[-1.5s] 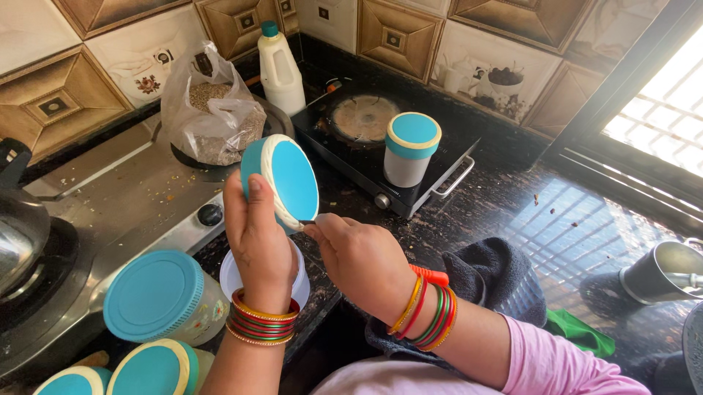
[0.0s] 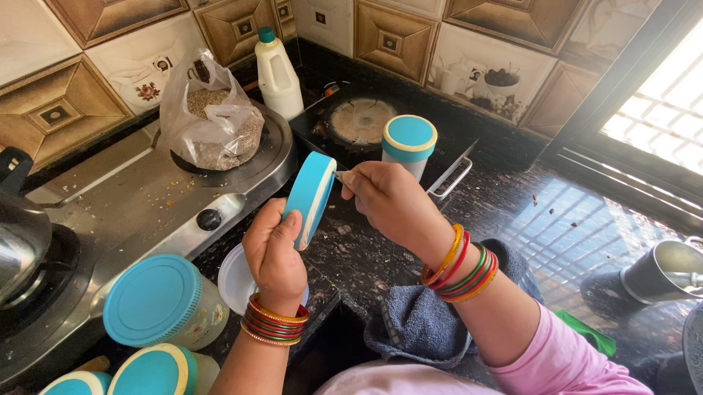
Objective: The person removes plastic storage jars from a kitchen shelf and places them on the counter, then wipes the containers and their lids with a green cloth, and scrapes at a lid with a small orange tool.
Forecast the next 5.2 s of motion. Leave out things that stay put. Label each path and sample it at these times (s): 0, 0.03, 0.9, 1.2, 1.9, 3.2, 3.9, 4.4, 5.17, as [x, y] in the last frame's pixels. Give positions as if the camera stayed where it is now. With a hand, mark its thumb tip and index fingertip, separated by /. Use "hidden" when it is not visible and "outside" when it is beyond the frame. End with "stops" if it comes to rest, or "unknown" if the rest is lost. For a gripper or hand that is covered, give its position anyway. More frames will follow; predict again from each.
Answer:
blue jar lid with cream rim: [311, 200] [311, 200] [294, 202] [292, 203] [293, 204] [263, 204] [271, 206] [284, 209] [288, 210]
small knife with orange handle: [390, 205] [390, 205] [383, 240] [381, 250] [385, 262] [408, 241] [463, 235] [473, 249] [471, 239]
left hand: [291, 212]/[308, 214] [291, 212]/[307, 213] [272, 204]/[290, 218] [265, 204]/[283, 222] [251, 201]/[268, 220] [218, 202]/[234, 211] [225, 204]/[239, 209] [250, 207]/[252, 208] [243, 205]/[257, 214]
right hand: [348, 175]/[351, 201] [347, 175]/[350, 201] [308, 212]/[324, 217] [306, 232]/[319, 228] [312, 259]/[320, 254] [365, 211]/[368, 236] [414, 202]/[437, 217] [441, 189]/[460, 212] [462, 194]/[456, 194]

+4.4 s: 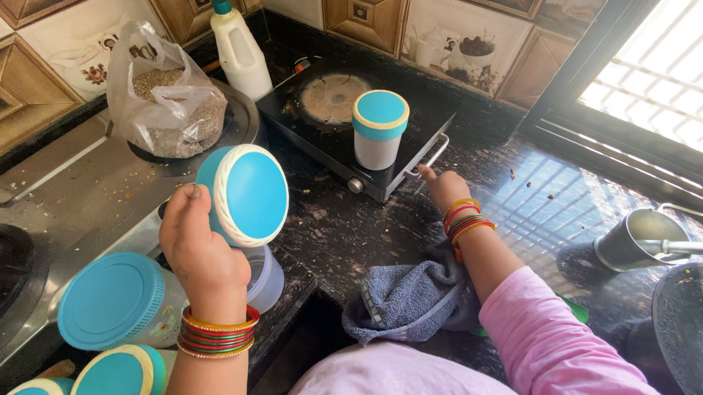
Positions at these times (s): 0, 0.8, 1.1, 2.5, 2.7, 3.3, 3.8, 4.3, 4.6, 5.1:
blue jar lid with cream rim: [245, 194] [249, 196] [252, 196] [264, 195] [259, 193] [265, 195] [256, 199] [274, 200] [278, 202] [260, 196]
small knife with orange handle: [453, 225] [450, 215] [455, 213] [470, 193] [484, 199] [472, 188] [484, 182] [448, 196] [372, 219] [335, 229]
left hand: [206, 194]/[210, 195] [198, 192]/[216, 202] [204, 192]/[223, 202] [217, 190]/[231, 191] [213, 186]/[226, 193] [218, 187]/[233, 191] [206, 195]/[219, 194] [213, 188]/[227, 183] [220, 184]/[245, 191] [222, 185]/[239, 221]
right hand: [420, 166]/[440, 189] [440, 170]/[434, 170] [444, 156]/[437, 173] [429, 169]/[441, 170] [440, 175]/[458, 177] [438, 159]/[438, 164] [440, 178]/[432, 165] [414, 160]/[411, 166] [329, 198]/[328, 197] [274, 212]/[280, 212]

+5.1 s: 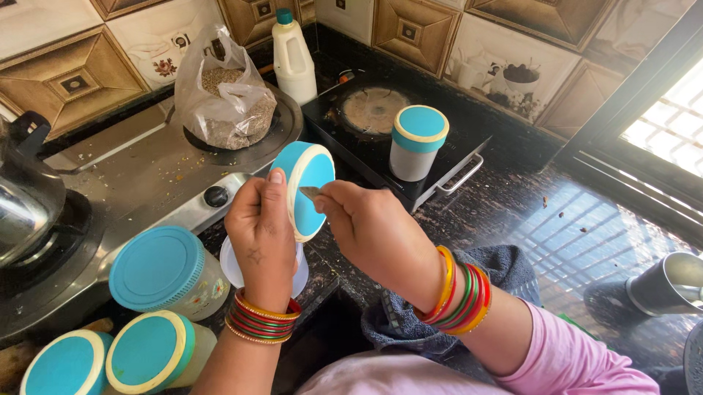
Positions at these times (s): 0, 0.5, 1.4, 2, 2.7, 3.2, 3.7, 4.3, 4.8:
blue jar lid with cream rim: [304, 190] [271, 184] [290, 201] [297, 192] [300, 191] [303, 195] [304, 196] [309, 201] [307, 205]
small knife with orange handle: [373, 228] [382, 256] [399, 214] [388, 225] [417, 200] [431, 192] [441, 193] [447, 186] [442, 188]
left hand: [273, 175]/[282, 210] [213, 165]/[243, 183] [246, 171]/[262, 207] [274, 177]/[275, 213] [296, 188]/[282, 223] [303, 192]/[283, 225] [307, 194]/[289, 223] [310, 194]/[290, 223] [304, 196]/[290, 221]
right hand: [319, 205]/[322, 206] [328, 256]/[313, 227] [343, 202]/[336, 172] [335, 229]/[311, 196] [346, 220]/[333, 198] [360, 223]/[338, 201] [367, 219]/[334, 193] [368, 224]/[340, 199] [378, 216]/[349, 195]

